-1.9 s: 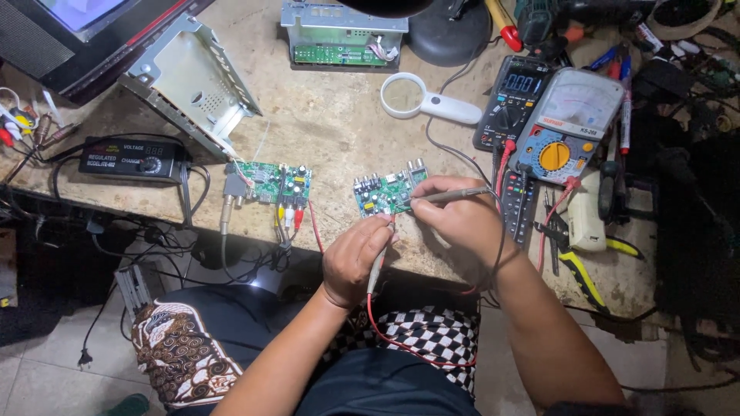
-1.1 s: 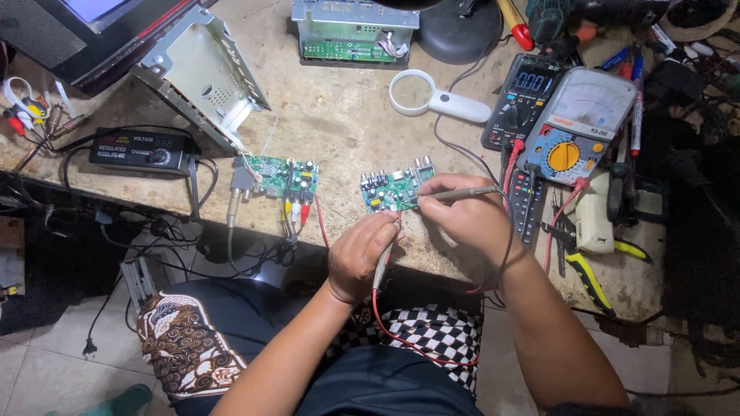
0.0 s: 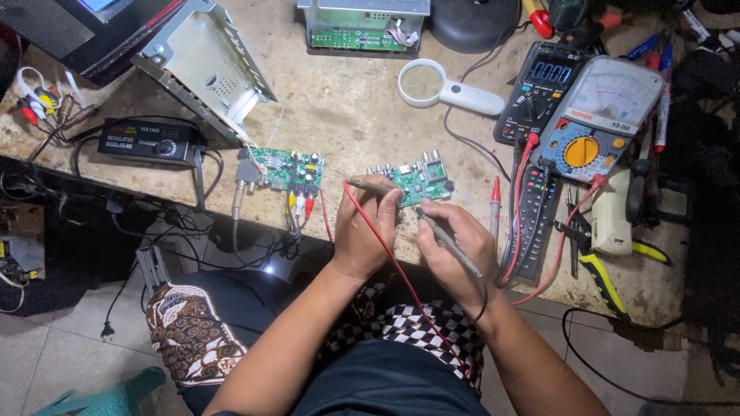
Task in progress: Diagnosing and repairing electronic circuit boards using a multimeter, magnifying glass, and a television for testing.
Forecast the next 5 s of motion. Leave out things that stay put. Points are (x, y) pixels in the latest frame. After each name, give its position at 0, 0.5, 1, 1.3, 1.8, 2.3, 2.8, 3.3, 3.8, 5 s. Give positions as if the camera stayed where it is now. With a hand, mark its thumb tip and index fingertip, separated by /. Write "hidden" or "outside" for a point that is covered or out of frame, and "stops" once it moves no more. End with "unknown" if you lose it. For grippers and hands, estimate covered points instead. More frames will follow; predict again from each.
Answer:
grey multimeter probe with red lead: (372, 186) (376, 185) (377, 185) (377, 185) (375, 186) (375, 186) (372, 190) (394, 186) (403, 185) (400, 185)
grey multimeter probe with black lead: (449, 243) (449, 242) (449, 242) (447, 241) (447, 240) (448, 241) (473, 242) stops
left hand: (400, 190)/(396, 197) (401, 190)/(396, 196) (402, 191)/(395, 197) (402, 191)/(396, 197) (404, 190)/(397, 198) (404, 190)/(398, 194) (402, 192)/(398, 195) (421, 189)/(417, 192) (426, 191)/(420, 193) (429, 191)/(421, 191)
right hand: (422, 221)/(423, 212) (420, 220)/(421, 209) (421, 220)/(421, 209) (420, 220)/(421, 208) (420, 219)/(421, 208) (421, 220)/(421, 208) (443, 217)/(442, 207) (447, 218)/(449, 211) stops

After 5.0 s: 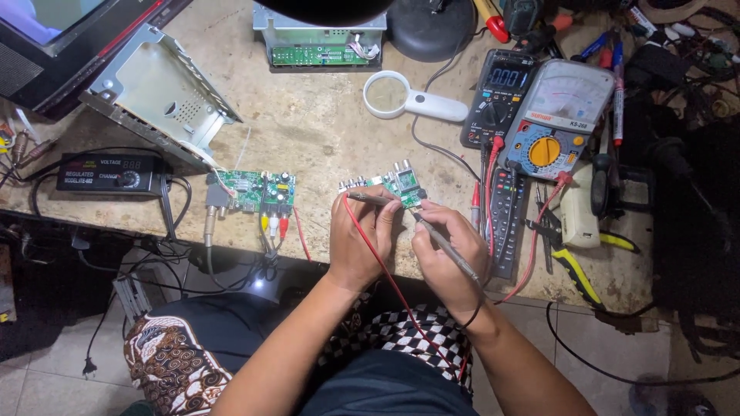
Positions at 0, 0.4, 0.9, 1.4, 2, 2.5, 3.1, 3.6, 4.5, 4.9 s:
grey multimeter probe with red lead: (371, 199) (371, 199) (365, 211) (372, 242) (370, 241) (373, 240) (372, 242) (371, 245) (370, 270) (371, 273)
grey multimeter probe with black lead: (446, 247) (447, 248) (457, 236) (465, 204) (462, 204) (463, 204) (464, 205) (465, 209) (461, 235) (459, 239)
left hand: (399, 203)/(392, 204) (401, 203)/(392, 204) (395, 207)/(388, 206) (409, 234)/(396, 220) (405, 228)/(396, 219) (405, 227)/(397, 219) (405, 226)/(397, 221) (406, 229)/(398, 222) (400, 247)/(394, 238) (403, 249)/(396, 239)
right hand: (420, 225)/(421, 220) (420, 226)/(421, 220) (422, 221)/(420, 214) (425, 203)/(425, 192) (426, 204)/(423, 193) (425, 206)/(422, 196) (424, 209)/(421, 198) (424, 212)/(422, 201) (418, 230)/(415, 218) (414, 234)/(412, 220)

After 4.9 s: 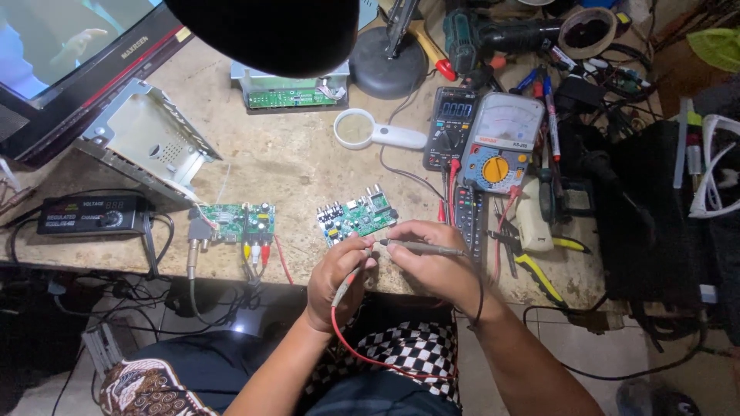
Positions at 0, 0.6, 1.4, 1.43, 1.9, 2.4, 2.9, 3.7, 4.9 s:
grey multimeter probe with red lead: (347, 283) (394, 341) (364, 244) (363, 242) (361, 222) (359, 225) stops
grey multimeter probe with black lead: (424, 247) (408, 310) (388, 277) (386, 274) (385, 267) hidden hidden (269, 201) (269, 201)
white magnifying glass: (375, 132) (375, 132) (375, 132) (375, 132) (375, 132) (375, 132) (384, 127) (250, 228) (252, 231)
left hand: (377, 263)/(370, 254) (388, 289)/(394, 283) (167, 366)/(155, 353) (157, 367)/(144, 354) (163, 331)/(158, 324) (175, 324)/(166, 333) (172, 323)/(164, 329) (177, 320)/(166, 315) (179, 321)/(167, 319)
right hand: (386, 248)/(383, 236) (395, 319)/(390, 301) (379, 252)/(384, 240) (378, 247)/(383, 235) (387, 241)/(388, 230) (404, 196)/(395, 165) (380, 143)/(392, 128) (242, 239)/(247, 209) (244, 243)/(251, 211)

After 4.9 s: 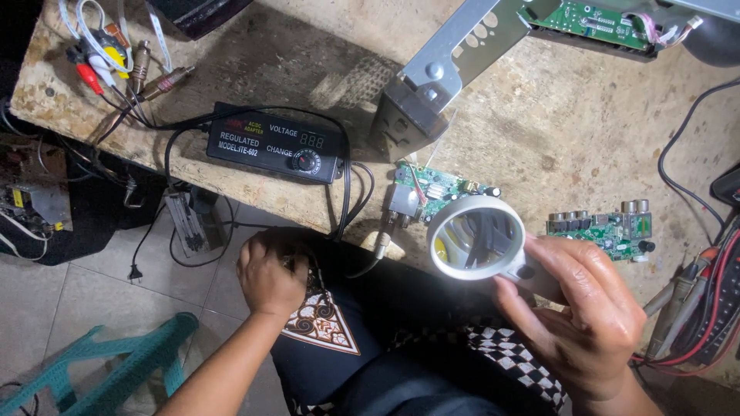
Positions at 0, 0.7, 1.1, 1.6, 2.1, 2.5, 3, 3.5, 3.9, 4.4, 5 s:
white magnifying glass: (517, 266) (507, 258) (496, 257) (499, 261) (498, 261) (496, 259) (501, 259) (502, 260) (503, 262) (506, 264) (513, 261)
right hand: (494, 274)/(529, 241) (487, 265)/(520, 235) (475, 267)/(506, 231) (476, 272)/(511, 238) (473, 272)/(507, 238) (474, 271)/(508, 238) (478, 271)/(511, 236) (479, 271)/(514, 238) (479, 272)/(514, 240) (482, 273)/(518, 241) (488, 271)/(526, 237)

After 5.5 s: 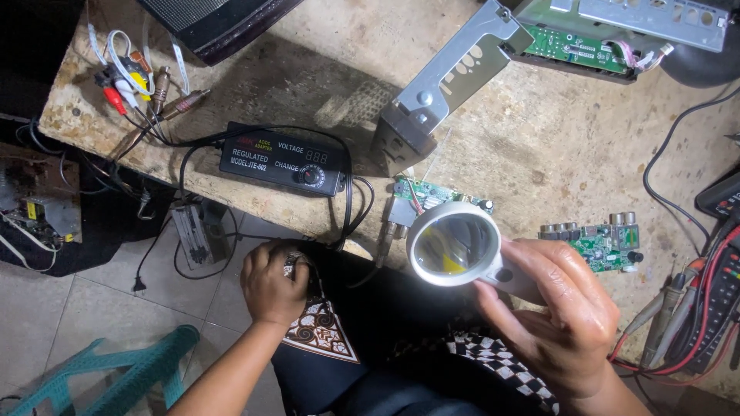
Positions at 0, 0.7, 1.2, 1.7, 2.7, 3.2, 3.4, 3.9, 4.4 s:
white magnifying glass: (495, 269) (492, 269) (505, 274) (510, 279) (497, 269) (497, 270) (494, 271) (496, 272) (516, 278)
right hand: (474, 281)/(506, 247) (470, 280)/(501, 247) (482, 285)/(516, 252) (487, 291)/(520, 256) (476, 279)/(507, 246) (476, 282)/(507, 248) (475, 282)/(505, 248) (475, 284)/(508, 250) (491, 286)/(526, 257)

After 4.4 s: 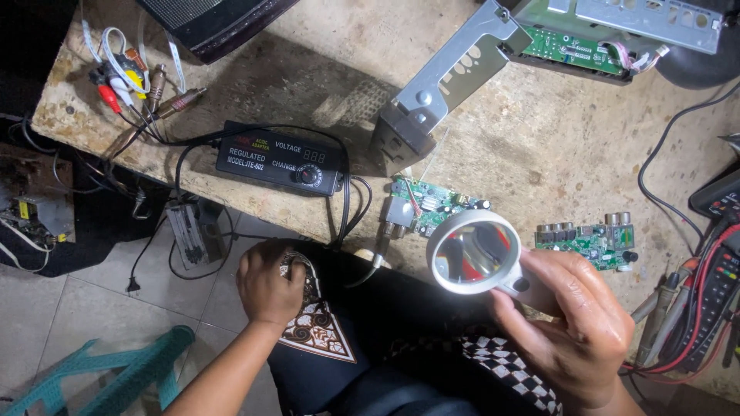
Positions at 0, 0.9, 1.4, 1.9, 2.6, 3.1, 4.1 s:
white magnifying glass: (513, 277) (520, 284) (518, 282) (519, 282) (516, 283) (606, 153) (609, 130)
left hand: (295, 265)/(289, 250) (300, 261)/(286, 267) (301, 263)/(283, 272) (300, 262)/(283, 269) (299, 262)/(281, 272) (281, 273)/(273, 261) (292, 283)/(288, 275)
right hand: (489, 285)/(524, 256) (496, 292)/(529, 263) (494, 293)/(527, 261) (495, 292)/(529, 261) (491, 294)/(526, 262) (581, 173)/(612, 139) (637, 320)/(669, 320)

